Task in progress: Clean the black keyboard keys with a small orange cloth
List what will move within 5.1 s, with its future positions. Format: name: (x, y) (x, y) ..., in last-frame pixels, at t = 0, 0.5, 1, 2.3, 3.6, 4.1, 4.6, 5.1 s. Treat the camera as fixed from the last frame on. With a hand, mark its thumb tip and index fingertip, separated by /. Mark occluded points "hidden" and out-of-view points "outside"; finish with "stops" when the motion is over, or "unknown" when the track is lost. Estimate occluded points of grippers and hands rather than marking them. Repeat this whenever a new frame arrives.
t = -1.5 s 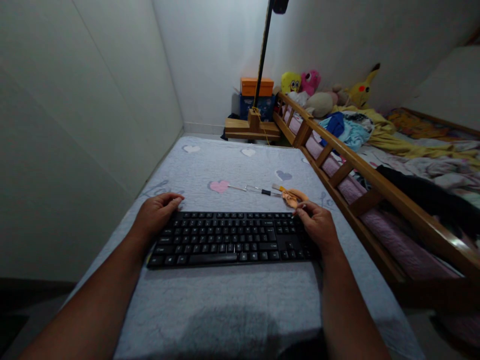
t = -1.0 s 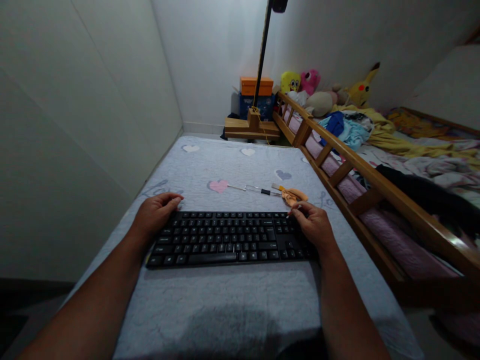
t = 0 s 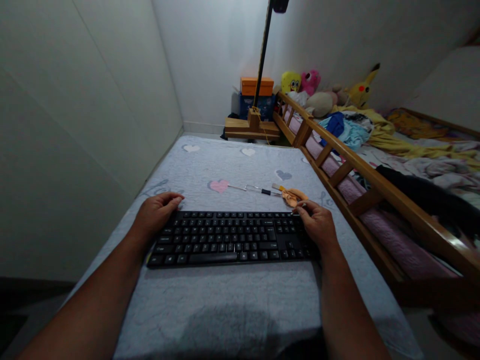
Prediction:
small cotton swab: (295, 208) (291, 208) (290, 210) (289, 209) (290, 208) (287, 210) stops
right hand: (297, 207)/(294, 211) (292, 208)/(289, 210) (293, 210)/(290, 215) (293, 209)/(288, 211) (293, 209)/(289, 212) (290, 211)/(286, 215) stops

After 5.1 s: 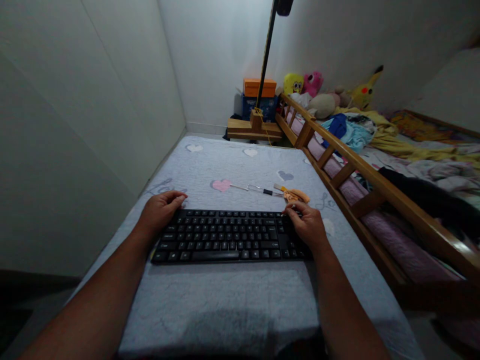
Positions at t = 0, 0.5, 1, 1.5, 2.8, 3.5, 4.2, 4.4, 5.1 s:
small cotton swab: (286, 209) (284, 209) (279, 209) (279, 211) (277, 210) (276, 207) (279, 209) (279, 210) (285, 207)
right hand: (289, 209)/(285, 213) (286, 208)/(283, 211) (281, 209)/(278, 213) (285, 212)/(281, 217) (281, 210)/(276, 213) (278, 206)/(275, 211) (281, 209)/(279, 214) (281, 210)/(278, 216) (287, 207)/(284, 210)

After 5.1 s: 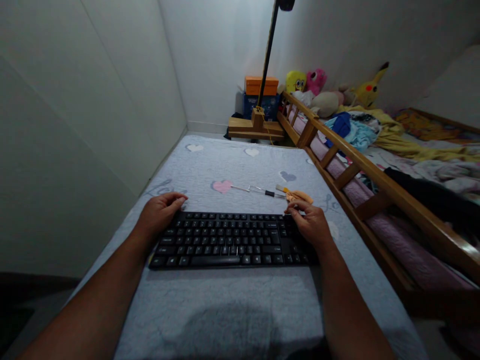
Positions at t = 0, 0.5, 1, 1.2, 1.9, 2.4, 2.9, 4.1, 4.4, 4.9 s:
small cotton swab: (287, 210) (287, 213) (283, 215) (288, 213) (286, 212) (293, 210) (293, 211) (298, 212) (293, 213) (289, 213)
right hand: (289, 209)/(286, 212) (290, 213)/(287, 218) (288, 214)/(284, 219) (291, 213)/(287, 217) (290, 210)/(286, 213) (294, 209)/(291, 213) (295, 211)/(293, 216) (300, 211)/(297, 216) (295, 212)/(292, 216) (291, 213)/(288, 217)

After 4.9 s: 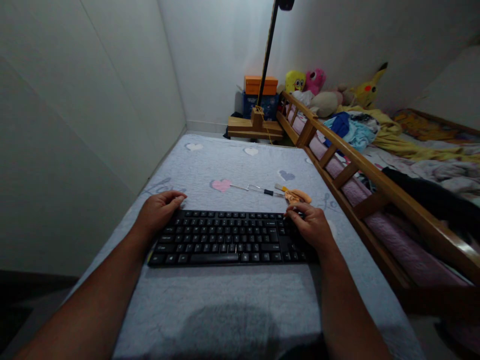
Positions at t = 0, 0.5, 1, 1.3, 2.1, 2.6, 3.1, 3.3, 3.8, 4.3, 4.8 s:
small cotton swab: (287, 211) (282, 212) (279, 213) (278, 211) (275, 214) (270, 206) (271, 209) (271, 209) (276, 208) (271, 209) (278, 209)
right hand: (290, 211)/(287, 215) (285, 212)/(282, 216) (282, 213)/(278, 217) (282, 211)/(278, 214) (279, 213)/(275, 219) (272, 210)/(270, 216) (274, 208)/(273, 214) (274, 207)/(272, 213) (279, 205)/(277, 211) (274, 207)/(272, 212) (280, 208)/(279, 213)

